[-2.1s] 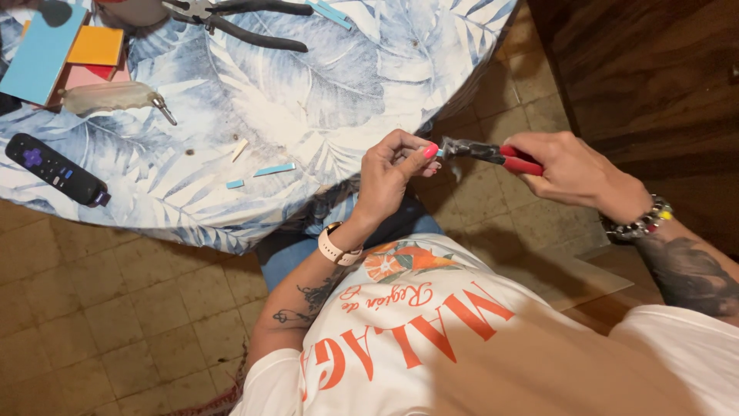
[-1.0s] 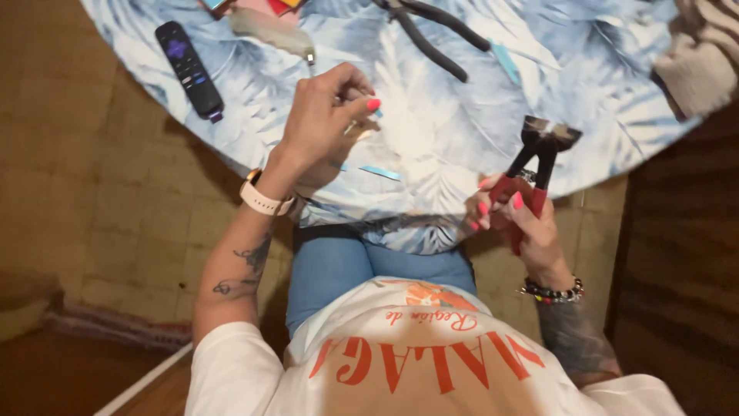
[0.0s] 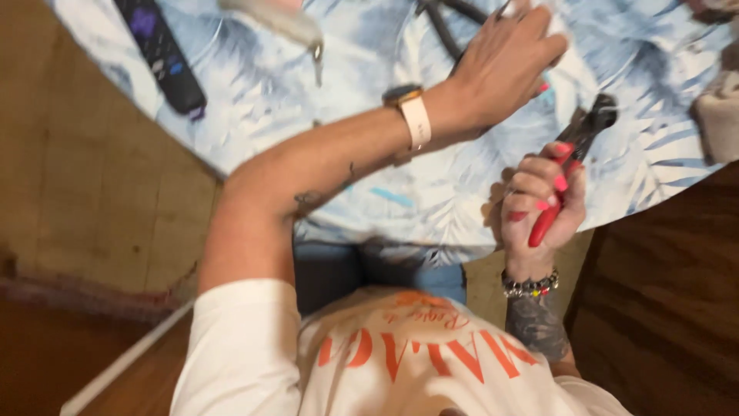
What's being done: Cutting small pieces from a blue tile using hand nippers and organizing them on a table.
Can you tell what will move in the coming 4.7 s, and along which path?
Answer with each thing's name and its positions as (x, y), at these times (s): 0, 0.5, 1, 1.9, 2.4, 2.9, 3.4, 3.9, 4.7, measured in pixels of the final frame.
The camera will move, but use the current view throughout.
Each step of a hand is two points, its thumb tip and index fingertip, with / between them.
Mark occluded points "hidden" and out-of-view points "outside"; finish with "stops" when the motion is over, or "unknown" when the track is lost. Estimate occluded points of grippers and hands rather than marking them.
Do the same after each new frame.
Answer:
red-handled tile nippers: (574, 156) (580, 158) (584, 159) (585, 312) (585, 319) (605, 329) (616, 321) (607, 322) (599, 321)
thin blue tile strip: (498, 105) (539, 89) stops
long blue tile strip: (391, 196) (404, 199) (425, 187) (544, 310) (545, 314) (572, 321) (600, 309) (571, 298) (567, 294)
left hand: (547, 79)/(542, 59) (394, 210)/(402, 189) (425, 196)/(419, 183) (547, 315)/(532, 320) (550, 321)/(543, 324) (576, 327)/(569, 331) (610, 329)/(604, 321) (587, 313)/(582, 297) (582, 306)/(575, 291)
right hand: (577, 172)/(567, 153) (583, 176)/(569, 151) (582, 181)/(564, 154) (625, 354)/(609, 311) (618, 359)/(606, 317) (643, 369)/(634, 353) (628, 358)/(626, 333) (615, 360)/(614, 331) (611, 359)/(605, 335)

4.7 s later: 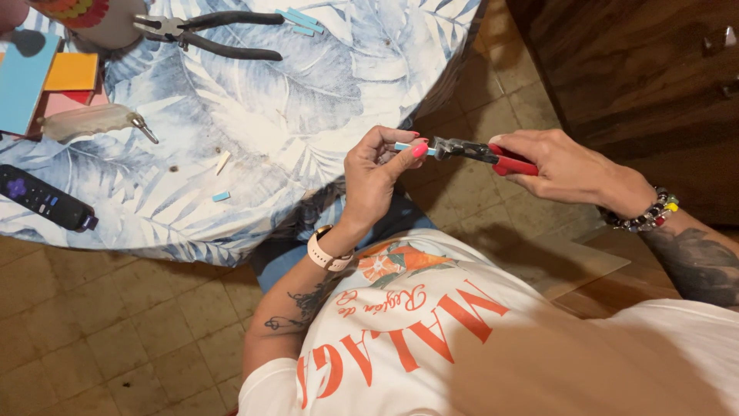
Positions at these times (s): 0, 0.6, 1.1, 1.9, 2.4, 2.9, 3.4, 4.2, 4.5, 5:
red-handled tile nippers: (480, 153) (476, 153) (483, 151) (468, 122) (360, 101) (326, 105) (270, 108) (273, 108) (405, 116) (461, 136)
long blue tile strip: (416, 149) (414, 149) (419, 144) (315, 49) stops
blue tile strip with white back: (222, 162) (222, 162) (222, 162) (222, 162) (222, 162) (220, 153) (243, 148) (271, 152) (331, 145) (403, 144)
left hand: (422, 147)/(414, 141) (420, 147)/(412, 141) (416, 144)/(417, 140) (312, 45)/(297, 39) (151, 119)/(156, 122) (208, 156)/(203, 156) (226, 152)/(240, 145) (255, 151)/(262, 145) (320, 143)/(322, 143) (394, 142)/(394, 140)
right hand: (511, 172)/(493, 158) (508, 173)/(492, 157) (517, 167)/(506, 163) (464, 148)/(454, 148) (353, 143)/(346, 142) (317, 144)/(309, 141) (258, 168)/(262, 139) (280, 144)/(270, 121) (424, 132)/(411, 117) (494, 151)/(474, 138)

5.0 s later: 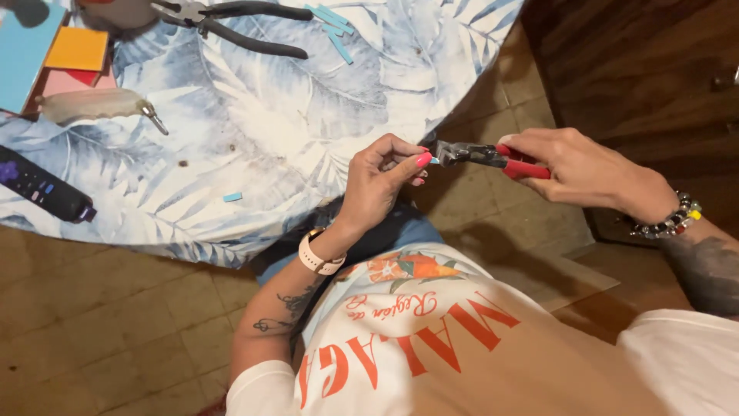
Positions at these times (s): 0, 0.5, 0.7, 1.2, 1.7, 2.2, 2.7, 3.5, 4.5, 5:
red-handled tile nippers: (488, 156) (483, 160) (485, 160) (503, 165) (509, 152) (485, 159) (435, 150) (454, 163) (497, 163) (485, 171)
blue tile strip with white back: (433, 161) (432, 158) (435, 159) (454, 162) (445, 144) (348, 71) stops
short blue tile piece: (232, 196) (232, 196) (232, 196) (232, 196) (232, 196) (235, 196) (237, 197) hidden (448, 181) (451, 176)
left hand: (424, 158)/(423, 155) (426, 157)/(425, 156) (428, 157)/(428, 157) (449, 157)/(446, 169) (438, 136)/(435, 149) (311, 50)/(291, 21) (226, 215)/(215, 202) (374, 181)/(369, 179) (443, 187)/(440, 184) (448, 180)/(454, 197)
right hand: (521, 175)/(501, 159) (520, 177)/(501, 162) (515, 172)/(507, 165) (547, 182)/(526, 166) (529, 167)/(527, 157) (492, 183)/(485, 161) (439, 176)/(431, 172) (473, 190)/(454, 158) (452, 183)/(464, 163) (452, 188)/(466, 167)

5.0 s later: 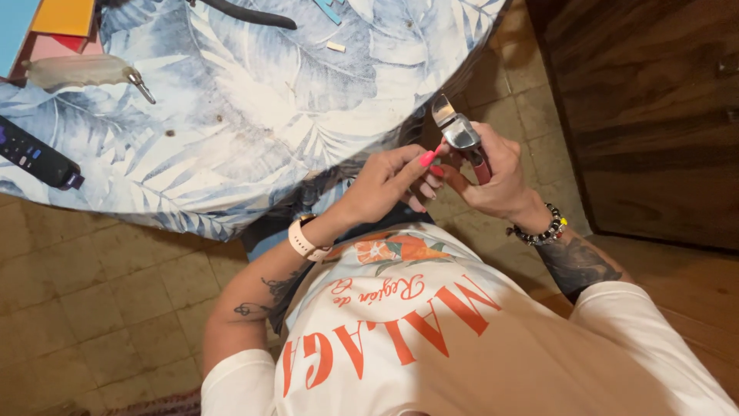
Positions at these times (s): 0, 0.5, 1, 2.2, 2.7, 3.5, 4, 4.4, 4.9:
red-handled tile nippers: (469, 148) (486, 167) (486, 166) (490, 166) (493, 162) outside outside outside outside
blue tile strip with white back: (336, 46) (336, 46) (336, 46) (336, 46) (336, 46) (336, 46) (336, 53) (337, 58) (323, 34)
short blue tile piece: (438, 155) (436, 158) (438, 159) (443, 160) (443, 156) (317, 9) hidden hidden hidden
left hand: (432, 157)/(439, 175) (430, 150)/(430, 174) (431, 153)/(427, 175) (439, 154)/(434, 177) (439, 151)/(435, 175) (318, 17)/(316, 15) (325, 21)/(314, 31) (332, 53)/(314, 29) (314, 1)/outside
right hand: (436, 165)/(450, 144) (512, 183)/(504, 167) (509, 184)/(499, 165) (517, 177)/(515, 174) (514, 174)/(513, 166) (403, 23)/(392, 24) outside stops

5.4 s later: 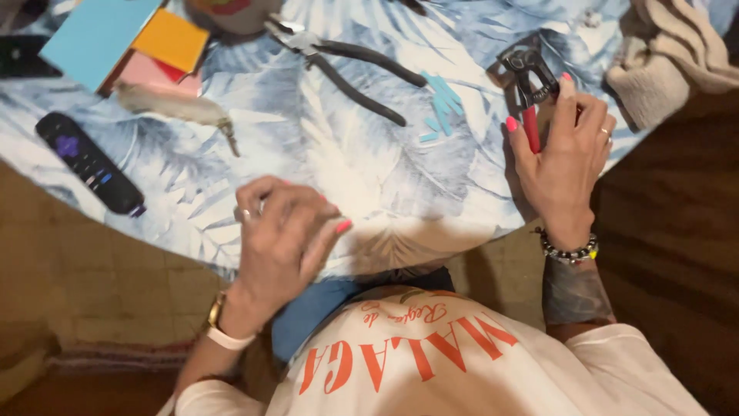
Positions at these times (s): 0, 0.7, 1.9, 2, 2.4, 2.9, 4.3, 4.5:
large light blue tile: (98, 38) (98, 38) (221, 191) (246, 196) (188, 226) (189, 232) (328, 214) (328, 214)
translucent pistol-grip glass cutter: (179, 107) (179, 107) (179, 107) (179, 107) (179, 107) (145, 110) (429, 231) (444, 214)
dark green rounded glass piece: hidden hidden (188, 198) (237, 174) hidden hidden hidden hidden
left hand: (347, 219)/(328, 210) (180, 293)/(184, 293) (84, 276)/(129, 225) (149, 261)/(180, 227) (120, 328)/(92, 267) (128, 347)/(80, 283) (392, 301)/(385, 258) (361, 294)/(347, 255)
right hand: (517, 117)/(567, 75) (285, 159)/(265, 124) (171, 313)/(99, 260) (194, 312)/(127, 254) (163, 111)/(159, 77) (110, 111)/(152, 92) (424, 278)/(397, 211) (426, 240)/(417, 197)

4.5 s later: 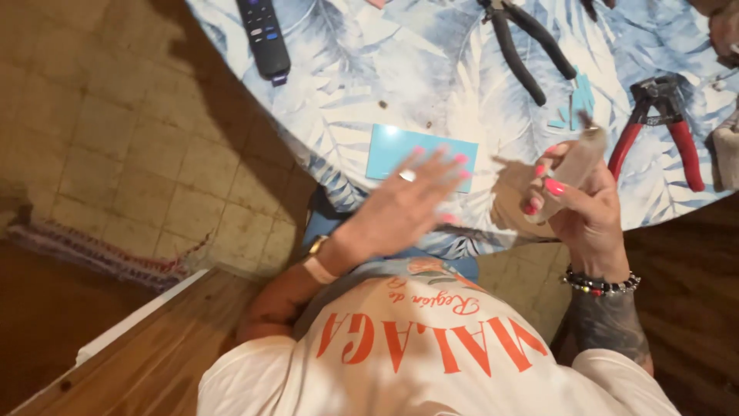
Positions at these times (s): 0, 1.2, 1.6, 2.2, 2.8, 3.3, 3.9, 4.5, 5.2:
translucent pistol-grip glass cutter: (568, 171) (505, 101) (511, 172) (509, 191) (506, 191) (506, 189) (503, 191) (503, 193) (497, 190)
left hand: (461, 218)/(470, 175) (431, 178)/(414, 144) (419, 170)/(389, 105) (402, 194)/(370, 130) (400, 197)/(369, 129) (402, 202)/(370, 132) (395, 222)/(371, 133) stops
right hand: (548, 186)/(554, 145) (489, 115)/(482, 113) (513, 185)/(512, 167) (509, 201)/(527, 192) (505, 199)/(523, 190) stops

